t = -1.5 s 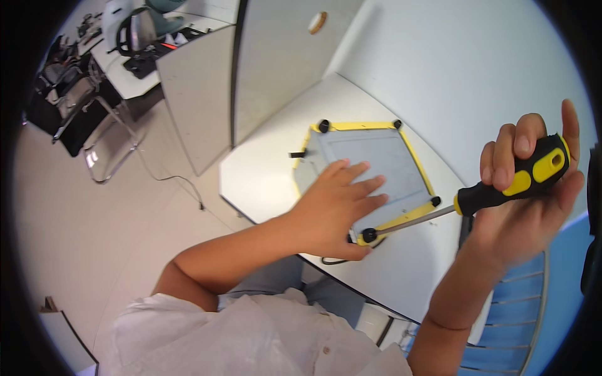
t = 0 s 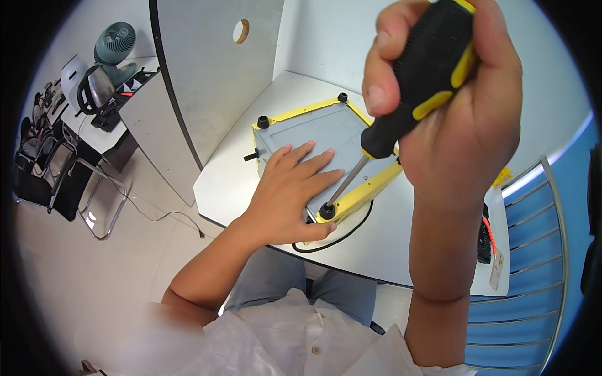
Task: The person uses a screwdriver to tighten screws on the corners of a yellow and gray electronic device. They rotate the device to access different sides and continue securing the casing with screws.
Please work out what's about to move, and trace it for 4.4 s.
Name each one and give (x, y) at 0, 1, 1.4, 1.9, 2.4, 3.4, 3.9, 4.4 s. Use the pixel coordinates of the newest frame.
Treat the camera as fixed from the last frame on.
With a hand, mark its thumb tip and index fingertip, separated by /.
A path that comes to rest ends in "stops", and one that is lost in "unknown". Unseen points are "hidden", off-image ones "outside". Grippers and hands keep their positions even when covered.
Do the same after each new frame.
black and yellow screwdriver: (386, 132) (443, 205) (453, 203) (457, 202) (446, 194) (425, 162) (434, 176) (419, 170)
left hand: (326, 226)/(336, 172) (337, 230)/(342, 192) (326, 229)/(343, 196) (324, 233)/(344, 192) stops
right hand: (513, 73)/outside (566, 213)/(553, 160) (550, 196)/(541, 164) (535, 183)/(526, 180) (529, 174)/(518, 172) (568, 135)/(513, 123) (571, 138)/(522, 137) (563, 134)/(517, 113)

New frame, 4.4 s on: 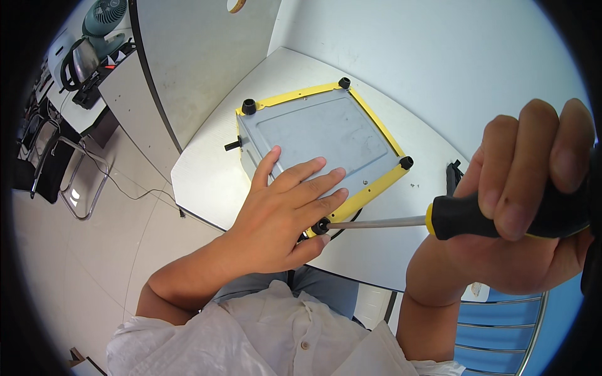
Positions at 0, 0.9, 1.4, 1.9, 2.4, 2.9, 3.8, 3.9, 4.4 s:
black and yellow screwdriver: (453, 217) (439, 208) (412, 171) (425, 160) (415, 256) (450, 188) (477, 207) (439, 210) (398, 217)
left hand: (314, 239)/(343, 194) (319, 233)/(342, 194) (322, 228)/(340, 188) (323, 229)/(343, 188) (316, 229)/(336, 190) (316, 225)/(339, 184) (303, 191)/(323, 155) (299, 159)/(327, 125) (291, 266)/(284, 208)

